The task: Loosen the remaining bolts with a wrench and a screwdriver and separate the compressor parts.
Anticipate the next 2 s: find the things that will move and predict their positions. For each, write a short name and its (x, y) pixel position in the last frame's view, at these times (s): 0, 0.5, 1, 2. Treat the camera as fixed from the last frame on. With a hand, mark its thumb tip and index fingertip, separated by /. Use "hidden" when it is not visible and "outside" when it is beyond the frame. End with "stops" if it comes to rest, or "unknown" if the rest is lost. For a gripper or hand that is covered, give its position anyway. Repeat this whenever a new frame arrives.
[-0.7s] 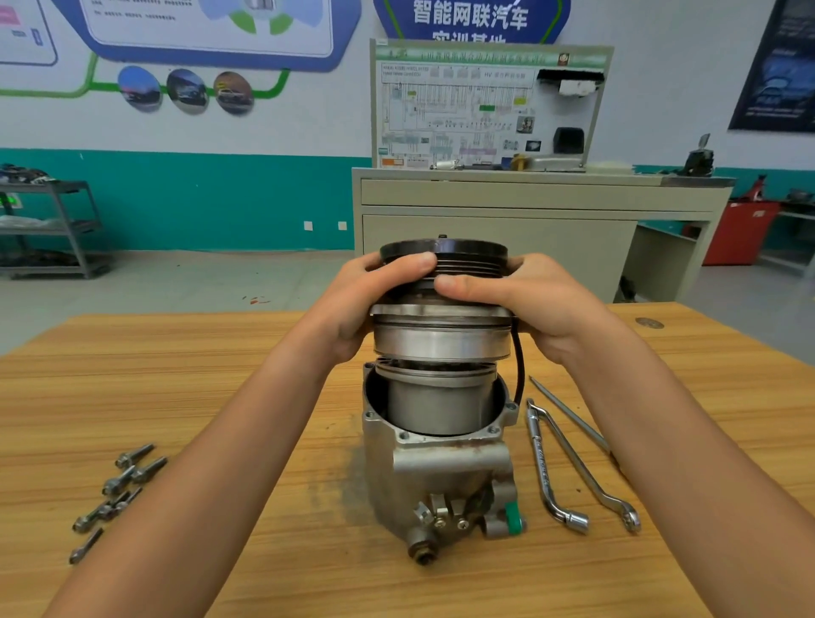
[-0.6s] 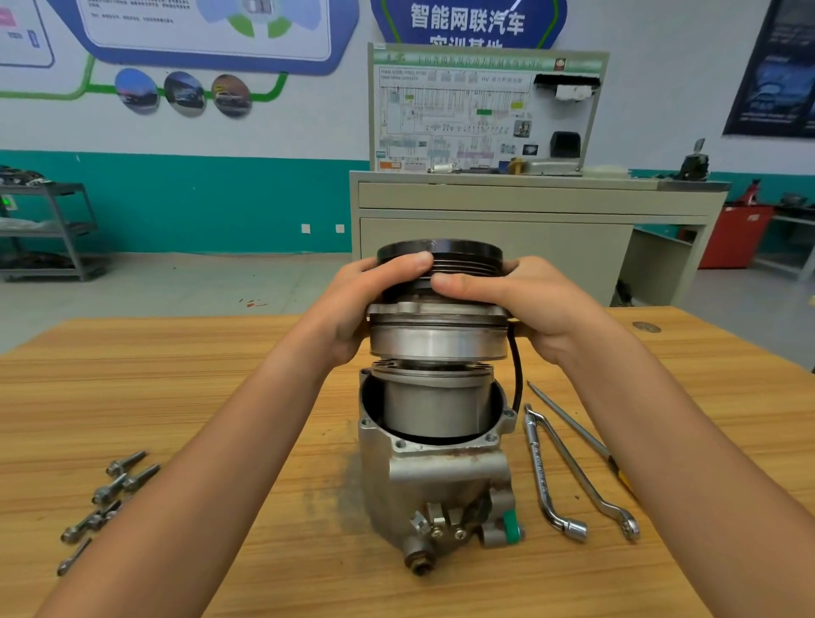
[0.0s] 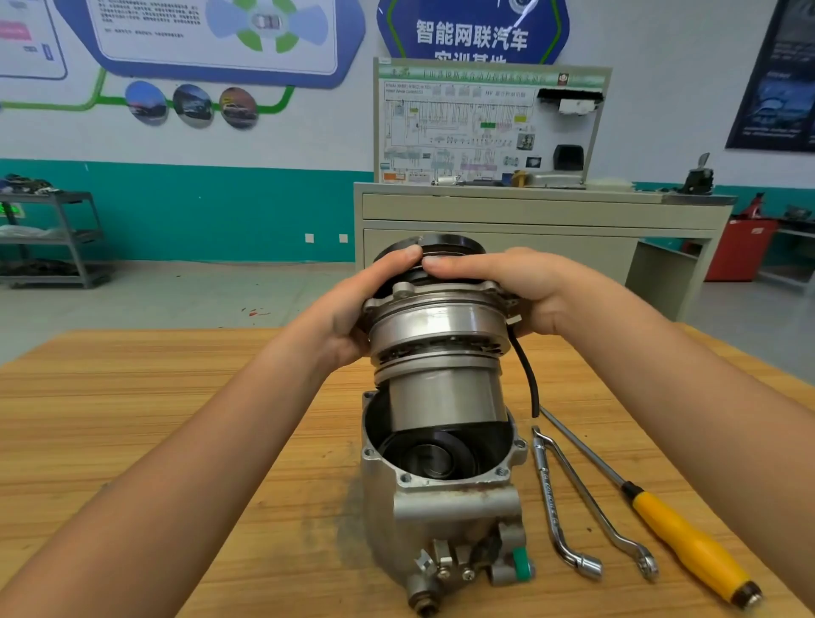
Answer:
compressor pulley and scroll assembly: (438, 331) (428, 316) (363, 284) (195, 520)
left hand: (428, 255)/(435, 276) (399, 246)/(425, 276) (318, 204)/(357, 235) (149, 451)/(230, 454)
right hand: (426, 273)/(439, 282) (400, 260)/(410, 286) (315, 221)/(337, 244) (144, 451)/(200, 456)

